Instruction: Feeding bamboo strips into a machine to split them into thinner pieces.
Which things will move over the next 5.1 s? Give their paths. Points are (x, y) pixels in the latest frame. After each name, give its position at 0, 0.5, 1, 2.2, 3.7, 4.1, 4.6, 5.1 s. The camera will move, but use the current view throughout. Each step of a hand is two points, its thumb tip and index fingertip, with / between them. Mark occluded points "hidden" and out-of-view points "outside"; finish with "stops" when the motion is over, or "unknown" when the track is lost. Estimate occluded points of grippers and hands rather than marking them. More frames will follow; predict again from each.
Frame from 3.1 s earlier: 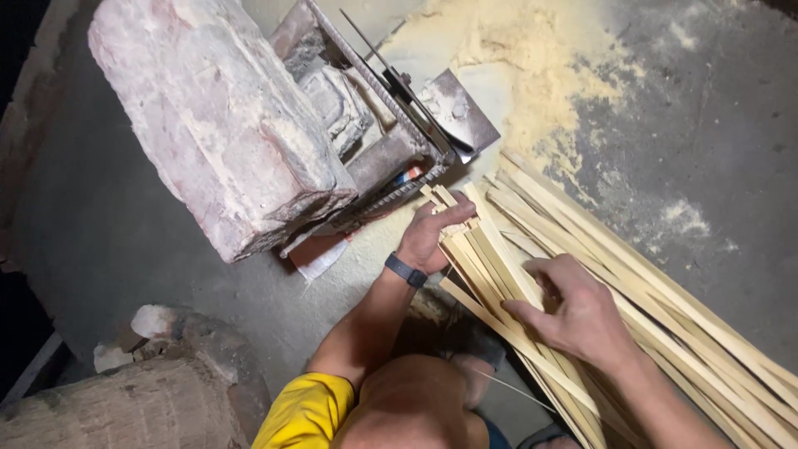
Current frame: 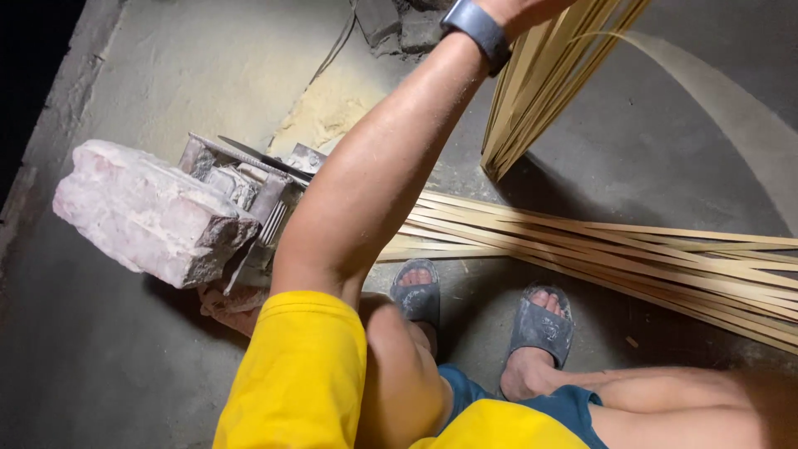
thick bundle of bamboo strips: (561, 56) hidden hidden (436, 291) (505, 248) (467, 262) (410, 258) (397, 249)
loose bunch of bamboo strips: (611, 256) (611, 256) (611, 256) (555, 266) (538, 176) stops

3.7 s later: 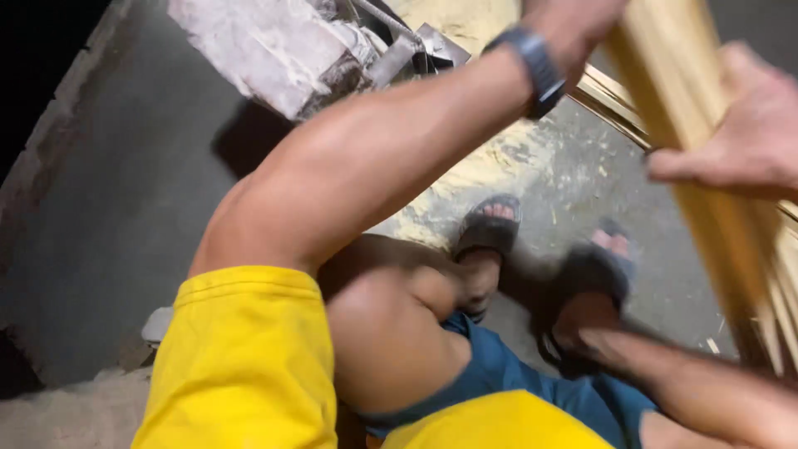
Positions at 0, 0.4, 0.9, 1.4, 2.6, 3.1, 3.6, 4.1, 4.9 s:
thick bundle of bamboo strips: (692, 162) (633, 170) (534, 166) (520, 154) (524, 155) stops
single bamboo strip: hidden hidden hidden (533, 110) (535, 109) (603, 130) (598, 106) stops
single bamboo strip: hidden hidden hidden hidden hidden hidden (556, 106) (547, 104) (594, 102)
left hand: outside/(602, 3) (546, 34)/(559, 24) (461, 105)/(469, 103) stops
right hand: (643, 173)/(694, 98) (598, 180)/(635, 108) (515, 137)/(516, 135) (498, 97)/(490, 89) (491, 88)/(478, 73) (515, 106)/(513, 92) (510, 103)/(509, 89) (483, 85)/(478, 83) (482, 83)/(473, 62)

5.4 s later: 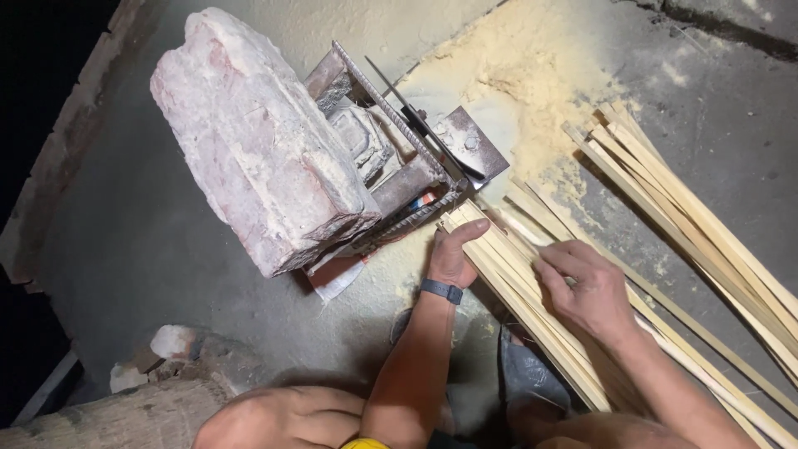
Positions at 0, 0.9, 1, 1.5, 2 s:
single bamboo strip: hidden hidden hidden (580, 310) (579, 280)
left hand: (483, 224)/(489, 211) (479, 228)/(484, 208) (478, 228)/(485, 209) (479, 228)/(486, 213) (464, 235)/(469, 218)
right hand: (538, 262)/(535, 249) (547, 272)/(541, 258) (552, 269)/(551, 253) (533, 271)/(533, 262) (508, 222)/(503, 206)

